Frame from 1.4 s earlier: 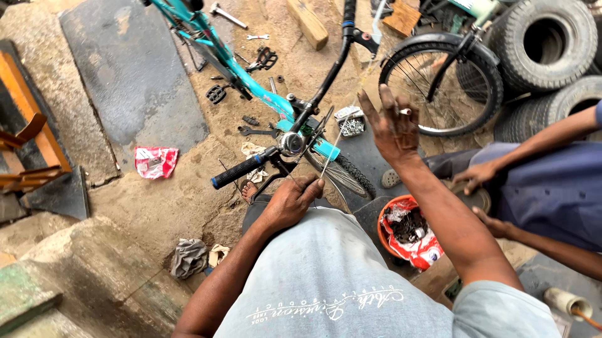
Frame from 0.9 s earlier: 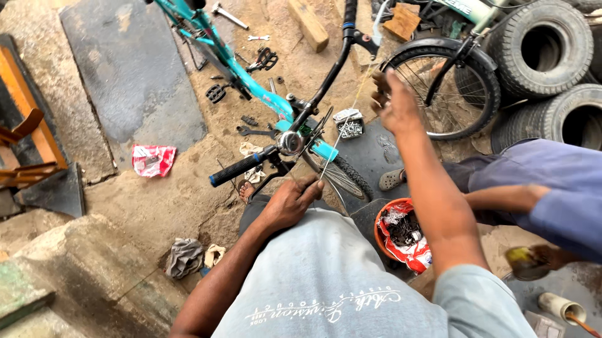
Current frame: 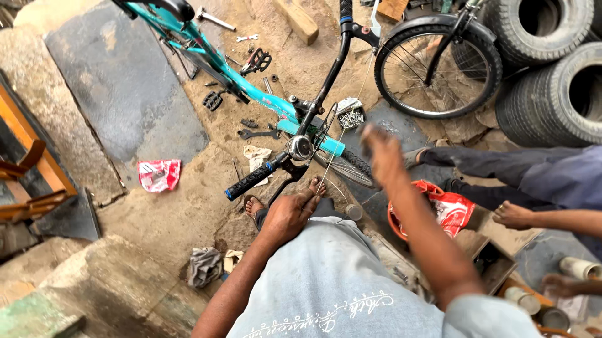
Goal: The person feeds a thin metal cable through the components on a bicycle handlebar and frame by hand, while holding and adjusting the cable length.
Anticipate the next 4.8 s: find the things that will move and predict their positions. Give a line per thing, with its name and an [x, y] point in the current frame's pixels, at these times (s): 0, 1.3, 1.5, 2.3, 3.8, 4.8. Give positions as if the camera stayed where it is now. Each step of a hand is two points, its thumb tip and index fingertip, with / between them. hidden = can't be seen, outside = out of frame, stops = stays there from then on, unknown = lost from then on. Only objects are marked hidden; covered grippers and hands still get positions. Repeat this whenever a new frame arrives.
thin metal brake cable: [342, 134] [310, 157] [314, 161] [324, 181] [309, 185] [311, 192]
left hand: [317, 200]/[314, 198] [264, 196]/[256, 195] [271, 210]/[263, 210] [273, 246]/[265, 243] [240, 259]/[238, 252] [237, 275]/[232, 270]
right hand: [365, 131]/[364, 133] [403, 122]/[379, 122] [394, 118]/[376, 121] [397, 130]/[383, 130] [377, 169]/[371, 171] [419, 118]/[391, 118]

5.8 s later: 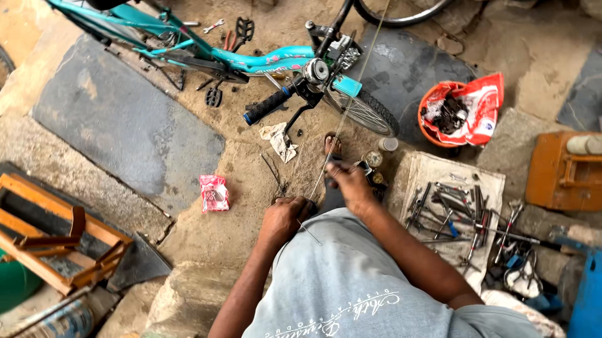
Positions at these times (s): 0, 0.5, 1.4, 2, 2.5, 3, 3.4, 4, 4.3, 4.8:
thin metal brake cable: [343, 117] [343, 104] [347, 96] [350, 90] [349, 89] [350, 93] [350, 95] [350, 105] [348, 105] [339, 124]
left hand: [310, 208]/[303, 206] [301, 204]/[295, 203] [296, 208]/[290, 211] [294, 207]/[288, 210] [294, 208]/[288, 210] [293, 210]/[288, 211] [292, 213]/[286, 216] [300, 200]/[293, 203] [314, 185]/[306, 188] [313, 191]/[306, 190]
right hand: [328, 165]/[327, 164] [432, 9]/[415, 15] [417, 19]/outside [436, 1]/[412, 2] [430, 0]/[410, 6] outside/[401, 7] outside [392, 37]/[386, 41] [332, 141]/[330, 141] [347, 140]/[343, 144]

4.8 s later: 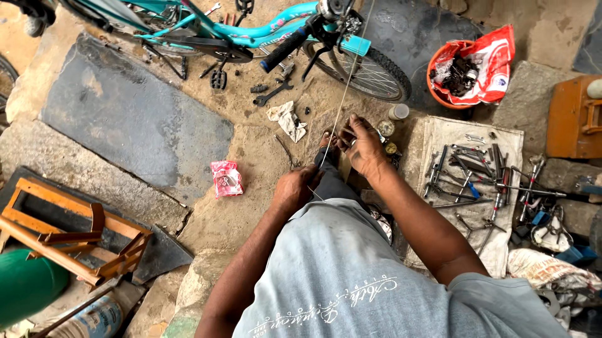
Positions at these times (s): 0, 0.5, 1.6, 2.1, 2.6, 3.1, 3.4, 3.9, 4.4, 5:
thin metal brake cable: [342, 101] [342, 112] [346, 88] [347, 70] [346, 84] [335, 109] [337, 105] [337, 100] [338, 95] [343, 80]
left hand: [322, 174]/[315, 175] [323, 168]/[316, 169] [320, 176]/[313, 177] [319, 176]/[313, 178] [313, 176]/[307, 180] [311, 179]/[307, 177] [312, 180]/[306, 179] [309, 180]/[303, 183] stops
right hand: [353, 117]/[348, 122] [376, 116]/[328, 124] [339, 121]/[331, 121] [354, 43]/[351, 49] [338, 113]/[324, 120] [351, 143]/[314, 153] [341, 154]/[318, 165] [326, 154]/[320, 153] [318, 153]/[316, 147] [324, 138]/[323, 133]

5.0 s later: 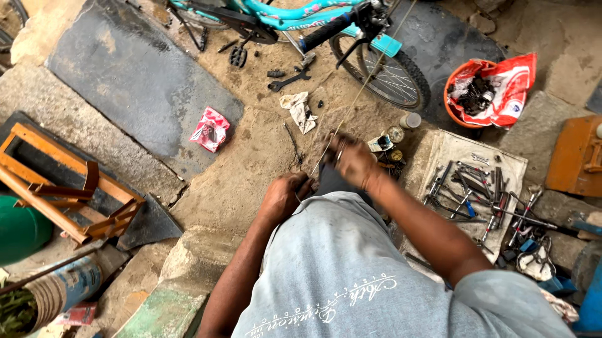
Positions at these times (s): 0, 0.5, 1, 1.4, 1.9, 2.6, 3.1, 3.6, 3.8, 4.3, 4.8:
thin metal brake cable: [363, 87] [374, 77] [380, 48] [372, 49] [372, 54] [383, 53] [382, 65] [371, 94] [358, 120] [341, 142] [357, 133]
left hand: [312, 183]/[306, 184] [312, 184]/[305, 182] [300, 187]/[294, 193] [294, 190]/[289, 196] [297, 194]/[292, 195] [298, 197]/[293, 198] [300, 198]/[294, 202] [309, 170]/[304, 169] [320, 164]/[315, 161] [306, 162]/[297, 165] [307, 165]/[304, 166]
right hand: [334, 142]/[333, 137] [417, 8]/[408, 17] outside outside outside outside outside [352, 137]/[343, 133] [328, 150]/[320, 148] [333, 148]/[327, 149] [359, 131]/[354, 134]

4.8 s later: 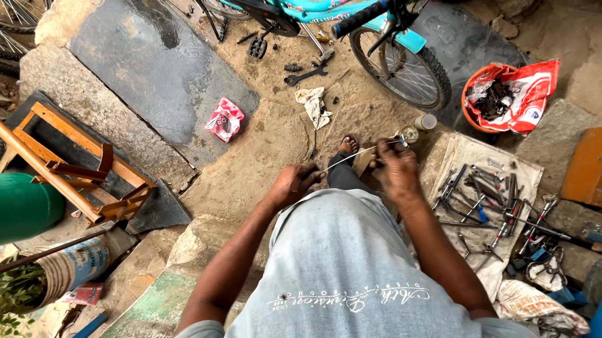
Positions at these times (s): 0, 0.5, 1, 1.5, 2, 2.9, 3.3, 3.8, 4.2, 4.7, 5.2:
thin metal brake cable: [376, 146] [381, 141] [400, 130] [381, 133] [368, 164] [416, 125] [403, 166] [445, 150] [466, 139] [434, 131] [455, 132]
black cable housing with metal tip: hidden hidden hidden [291, 151] [262, 170] [281, 129] [243, 139] [337, 135] [385, 134] stops
left hand: [323, 175]/[319, 176] [331, 159]/[328, 163] [309, 135]/[312, 142] [274, 130]/[293, 136] [245, 146]/[263, 163] [262, 98]/[289, 119] [183, 107]/[245, 133] [460, 128]/[455, 89] [390, 142]/[400, 127] [391, 138]/[390, 134] [398, 141]/[409, 120]
right hand: [379, 145]/[373, 147] [369, 141]/[365, 145] [408, 115]/[405, 115] [385, 157]/[376, 155] [461, 136]/[458, 128] [478, 169]/[467, 158] [474, 146]/[454, 136] [400, 152]/[394, 152] [515, 130]/[499, 126] [460, 126]/[451, 124] [512, 134]/[500, 125]

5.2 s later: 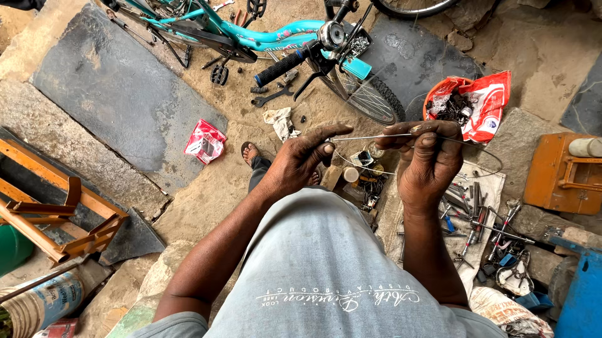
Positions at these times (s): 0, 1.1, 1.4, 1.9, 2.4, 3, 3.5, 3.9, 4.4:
thin metal brake cable: [386, 136] [371, 142] [378, 139] [373, 144] [358, 156] [369, 157] [401, 140] [406, 126] [409, 110]
black cable housing with metal tip: [325, 142] [336, 144] [340, 149] [318, 155] [323, 159] [331, 159] [315, 151] [324, 147] [345, 134]
left hand: [336, 148]/[348, 128] [340, 149]/[336, 145] [345, 152]/[344, 142] [326, 155]/[324, 153] [327, 162]/[332, 156] [330, 161]/[334, 155] [320, 149]/[320, 148] [328, 147]/[323, 146] [345, 137]/[340, 139]
right hand: [431, 135]/[423, 128] [366, 147]/[362, 133] [368, 139]/[346, 132] [405, 132]/[386, 124] [377, 144]/[354, 132] [363, 143]/[339, 135] [383, 130]/[353, 117] [397, 135]/[367, 129] [373, 130]/[367, 130]

